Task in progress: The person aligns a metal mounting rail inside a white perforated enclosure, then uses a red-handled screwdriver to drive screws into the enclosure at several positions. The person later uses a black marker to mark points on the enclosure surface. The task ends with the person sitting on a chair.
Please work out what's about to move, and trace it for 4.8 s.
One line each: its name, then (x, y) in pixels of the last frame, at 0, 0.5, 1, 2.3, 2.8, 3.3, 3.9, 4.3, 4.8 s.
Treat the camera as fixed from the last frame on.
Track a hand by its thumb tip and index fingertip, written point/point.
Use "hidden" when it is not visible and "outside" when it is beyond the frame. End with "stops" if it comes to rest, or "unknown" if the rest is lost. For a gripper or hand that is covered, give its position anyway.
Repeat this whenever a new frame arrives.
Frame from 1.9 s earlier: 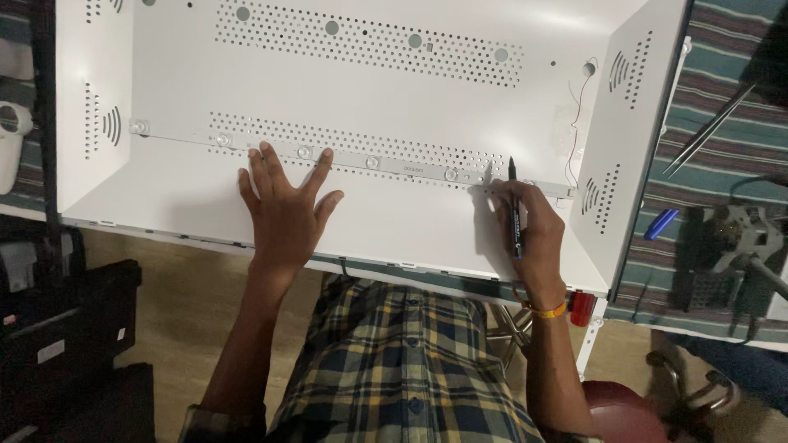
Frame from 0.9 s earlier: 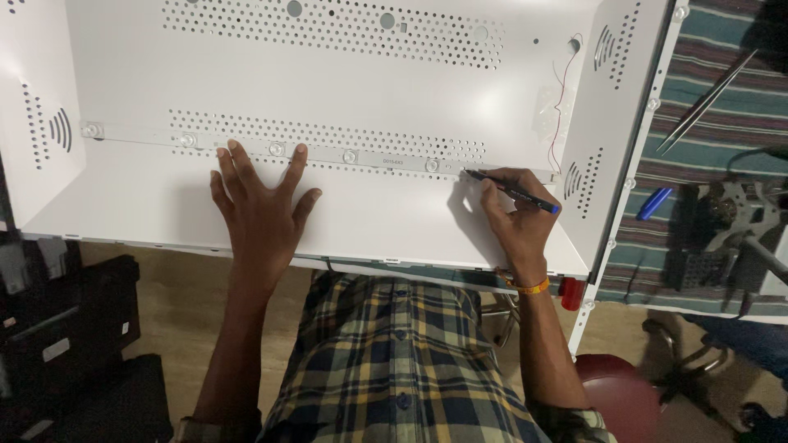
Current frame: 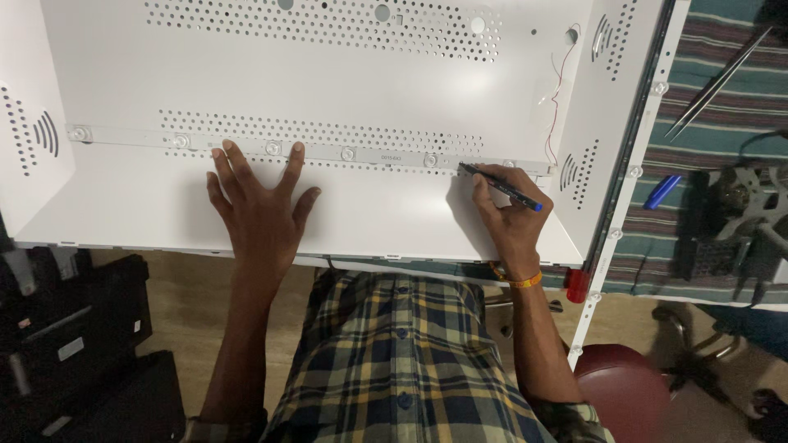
black marker with blue end: (502, 187) (528, 183) (527, 211) (211, 94) (214, 98) (213, 104) (216, 94) (217, 105) (228, 104)
metal rail with LED lenses: (314, 151) (317, 150) (336, 149) (331, 127) (338, 128) (337, 129) (335, 130) (312, 134) (317, 134)
left hand: (319, 190)/(297, 146) (320, 190)/(298, 146) (326, 184)/(306, 142) (339, 176)/(318, 145) (345, 167)/(329, 141) (340, 170)/(325, 143) (351, 168)/(326, 141) (352, 168)/(335, 152) (351, 170)/(335, 155)
right hand: (475, 178)/(482, 166) (503, 171)/(510, 165) (499, 193)/(509, 184) (196, 110)/(198, 100) (202, 115)/(200, 106) (201, 118)/(196, 108) (204, 104)/(196, 96) (220, 135)/(202, 114) (226, 132)/(215, 113)

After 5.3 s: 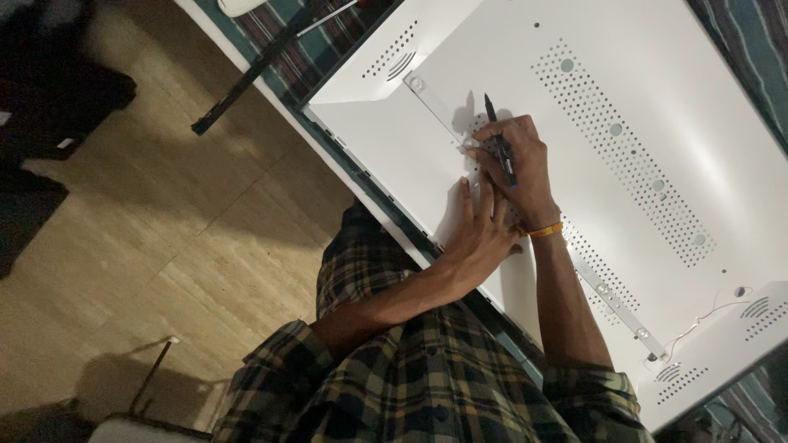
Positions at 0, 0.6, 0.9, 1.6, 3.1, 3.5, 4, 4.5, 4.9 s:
black marker with blue end: (500, 140) (489, 146) (487, 145) (663, 349) (656, 379) (636, 352) (627, 351) (642, 357) (635, 340)
metal rail with LED lenses: (533, 217) (525, 219) (521, 219) (521, 220) (527, 229) (528, 231) (525, 229) (527, 231) (525, 223)
left hand: (519, 249)/(507, 223) (489, 248)/(484, 221) (487, 245)/(481, 221) (493, 247)/(511, 208) (478, 240)/(499, 204) (480, 242)/(500, 205) (481, 243)/(506, 208) (484, 241)/(506, 204) (499, 239)/(520, 203)
right hand: (467, 152)/(482, 136) (454, 154)/(469, 137) (450, 155)/(467, 134) (640, 328)/(655, 327) (645, 361)/(656, 364) (614, 337)/(629, 337) (600, 341)/(617, 342) (609, 342)/(620, 338) (596, 340)/(609, 342)

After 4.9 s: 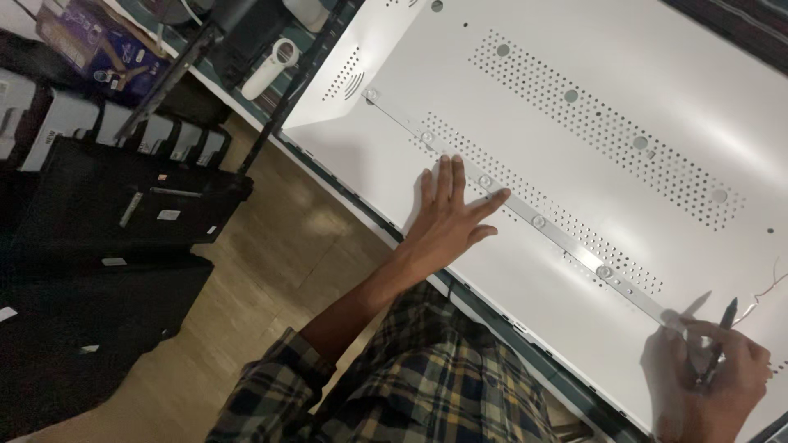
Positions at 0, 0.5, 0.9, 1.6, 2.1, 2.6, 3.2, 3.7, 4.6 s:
black marker with blue end: (718, 342) (720, 344) (720, 346) (712, 349) (707, 354) (599, 207) (446, 119) (439, 121) (453, 112)
metal rail with LED lenses: (523, 210) (527, 210) (526, 209) (508, 207) (507, 207) (529, 215) (525, 208) stops
left hand: (496, 231)/(508, 189) (498, 233)/(508, 190) (497, 232)/(506, 189) (489, 235)/(500, 193) (487, 236)/(499, 195) (498, 233)/(509, 191) (505, 235)/(502, 205) (504, 236)/(503, 210) (503, 232)/(506, 200)
right hand: (660, 347)/(680, 348) (674, 342)/(693, 351) (673, 336)/(694, 345) (672, 342)/(680, 334) (669, 343)/(685, 336) (567, 206)/(576, 188) (429, 126)/(436, 121) (424, 131)/(431, 125) (438, 120)/(442, 115)

